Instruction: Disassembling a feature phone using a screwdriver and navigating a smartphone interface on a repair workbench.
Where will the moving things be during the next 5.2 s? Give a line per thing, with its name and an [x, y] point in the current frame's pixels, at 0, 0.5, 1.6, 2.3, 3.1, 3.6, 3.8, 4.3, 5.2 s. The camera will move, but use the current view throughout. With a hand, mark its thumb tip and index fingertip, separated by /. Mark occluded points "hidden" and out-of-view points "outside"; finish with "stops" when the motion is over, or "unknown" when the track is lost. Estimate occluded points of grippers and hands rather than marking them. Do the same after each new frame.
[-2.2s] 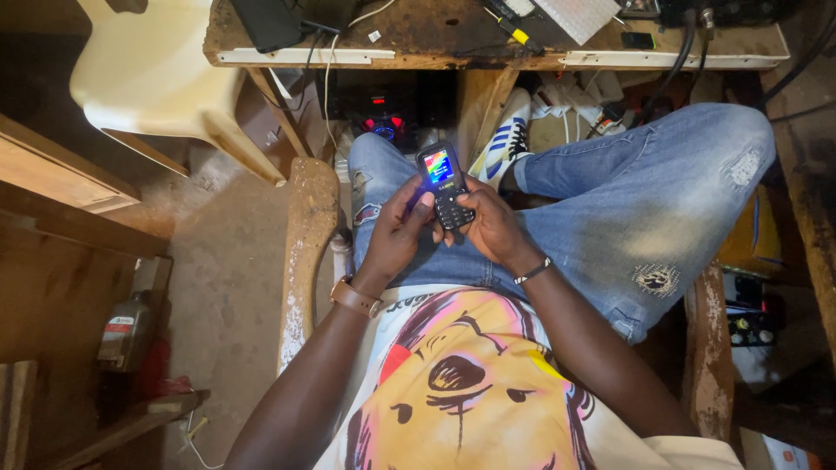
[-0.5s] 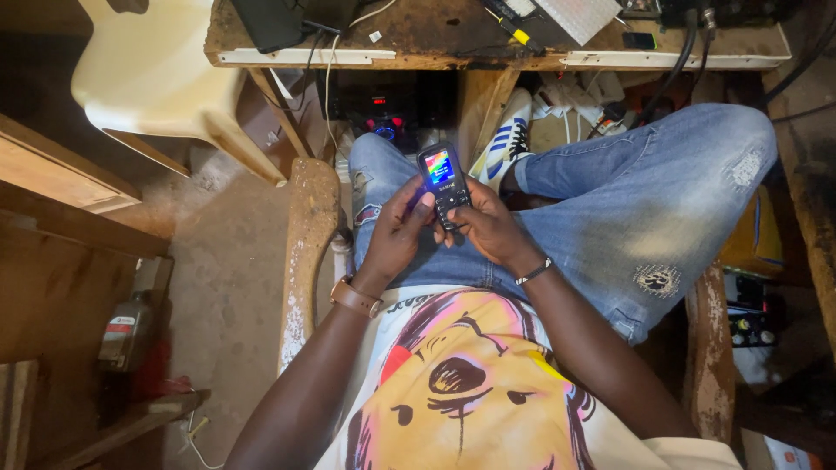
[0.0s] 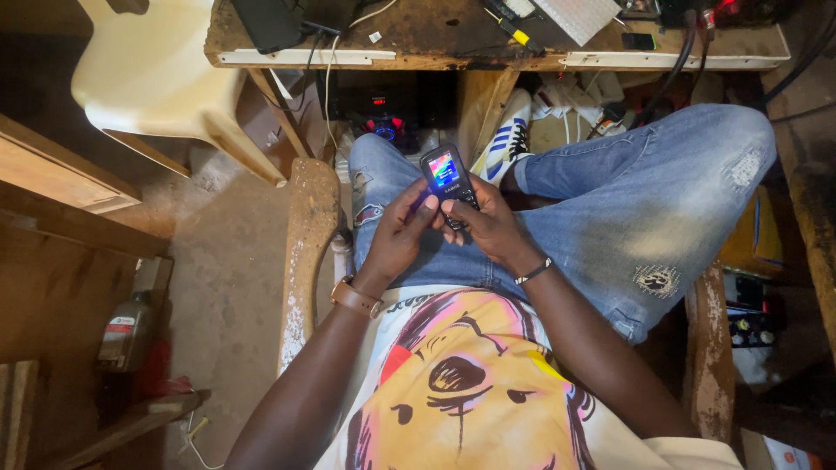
right hand: [442, 202]/[439, 197] [451, 201]/[440, 192] [449, 194]/[438, 194] [461, 204]/[437, 194] [447, 199]/[437, 195] stops

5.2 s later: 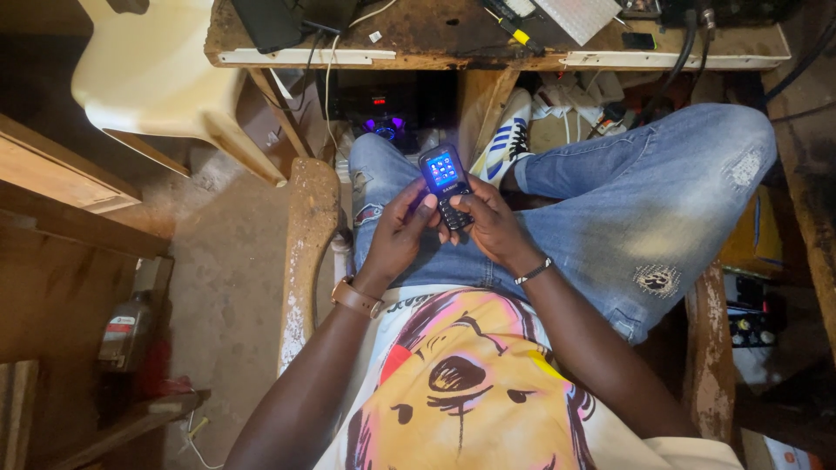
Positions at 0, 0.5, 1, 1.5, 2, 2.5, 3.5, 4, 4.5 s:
black feature phone: [447, 187] [447, 187] [442, 186] [444, 186] [448, 186] [444, 186] [435, 183] [454, 167] [489, 63]
left hand: [435, 198]/[445, 175] [435, 198]/[444, 170] [426, 194]/[438, 167] [437, 194]/[443, 164] [440, 196]/[454, 172] [427, 194]/[439, 166] [428, 215]/[422, 160] unknown
right hand: [450, 200]/[437, 194] [450, 199]/[437, 191] [449, 201]/[426, 186] [439, 206]/[434, 196] [439, 199]/[440, 196] [456, 202]/[433, 193] [455, 196]/[458, 178] [469, 186]/[445, 168] [482, 89]/[469, 76]

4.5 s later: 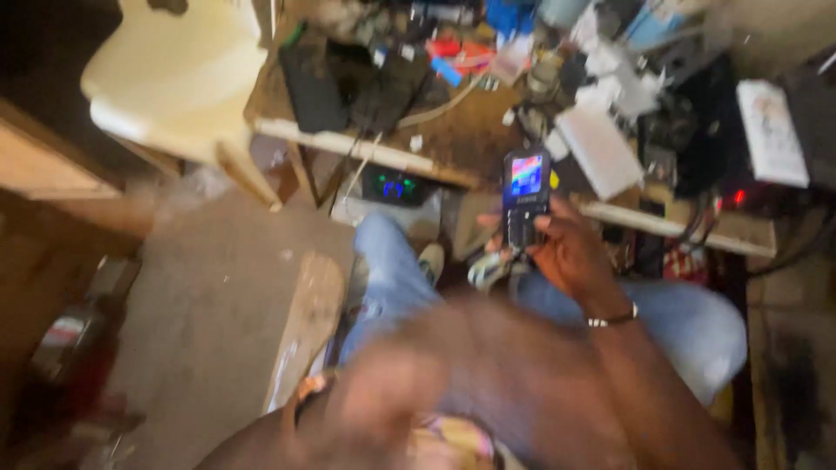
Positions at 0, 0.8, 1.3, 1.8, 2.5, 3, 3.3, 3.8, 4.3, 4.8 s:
black feature phone: [526, 198] [450, 117] [462, 110] [426, 79] [422, 90] [424, 89] [425, 91] [493, 151] [465, 128] [447, 113]
yellow phone battery: hidden [450, 149] [463, 140] [513, 115] stops
yellow and black screwdriver: [554, 179] [554, 179] [554, 179] [557, 128] [585, 107] [575, 97] [576, 92] [515, 76] [463, 63] [473, 62]
left hand: outside [421, 94]/[468, 85] [431, 94]/[470, 98] [390, 66]/[458, 57] [392, 68]/[433, 49] [394, 67]/[432, 49] [395, 69]/[436, 51] [487, 126]/[515, 159] [448, 108]/[484, 119] [428, 90]/[470, 105]
right hand: [516, 226]/[501, 204] [462, 116]/[461, 114] [473, 127]/[483, 120] [539, 108]/[547, 87] [573, 97]/[567, 81] [561, 79]/[557, 71] [561, 75]/[560, 65] [512, 54]/[505, 44] [457, 39]/[453, 35] [473, 40]/[463, 33]

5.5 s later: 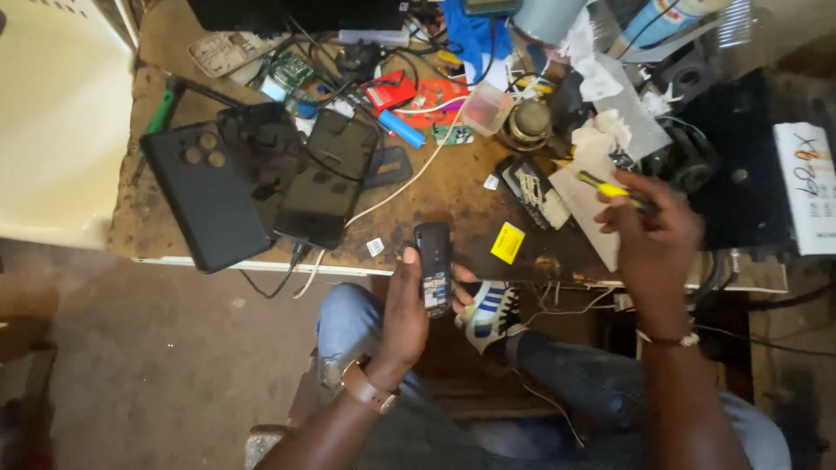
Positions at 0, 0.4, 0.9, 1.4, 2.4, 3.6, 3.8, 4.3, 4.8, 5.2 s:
black feature phone: [434, 268] [433, 268] [434, 267] [432, 269] [370, 247] [423, 259] [421, 259] [419, 255] [425, 258] [428, 257]
yellow and black screwdriver: [611, 191] [565, 161] [558, 155] [556, 160] [486, 205] [485, 274] [484, 276] [480, 290] stops
left hand: [409, 252]/[456, 239] [405, 249]/[461, 271] [409, 246]/[460, 266] [407, 253]/[450, 257] [342, 248]/[377, 222] [371, 245]/[448, 238] [371, 246]/[447, 239] [382, 248]/[447, 243] [391, 255]/[449, 254] [392, 255]/[454, 255]
right hand: [620, 196]/[616, 175] [570, 165]/[565, 146] [559, 158]/[553, 142] [566, 169]/[557, 150] [502, 207]/[494, 197] [497, 275]/[497, 263] [494, 280]/[493, 266] [483, 298]/[472, 278] [480, 307]/[479, 253] [482, 305]/[469, 270]

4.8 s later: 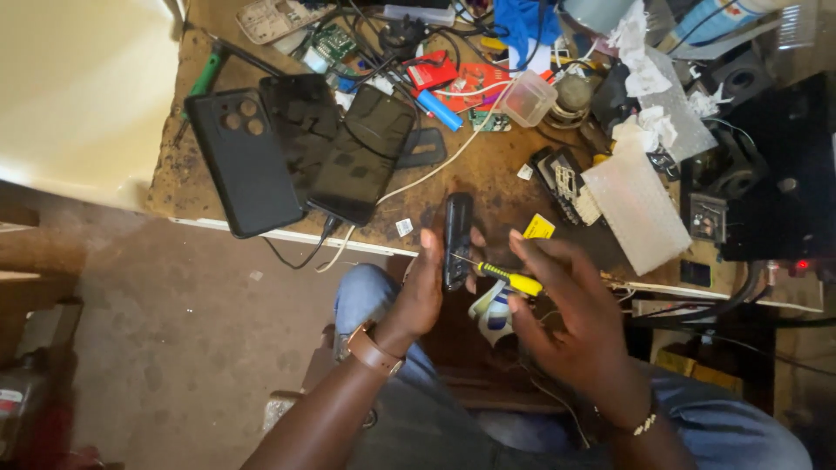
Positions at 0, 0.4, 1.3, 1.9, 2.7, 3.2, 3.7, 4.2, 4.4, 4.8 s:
yellow and black screwdriver: [517, 279] [516, 284] [518, 276] [514, 276] [521, 277] [527, 274] [517, 271] [484, 141] [472, 137] [467, 138]
left hand: [425, 235]/[480, 241] [426, 236]/[486, 241] [428, 238]/[479, 229] [428, 237]/[483, 240] [429, 240]/[474, 232] [434, 239]/[482, 237] [429, 235]/[475, 226] [463, 231]/[460, 202] [465, 233]/[453, 197] [470, 237]/[462, 196]
right hand: [513, 295]/[517, 239] [513, 293]/[505, 256] [531, 275]/[526, 240] [524, 279]/[518, 242] [512, 279]/[519, 252] [515, 280]/[537, 244] [513, 266]/[526, 263] [494, 135]/[482, 130] [481, 130]/[466, 127] [473, 128]/[461, 124]

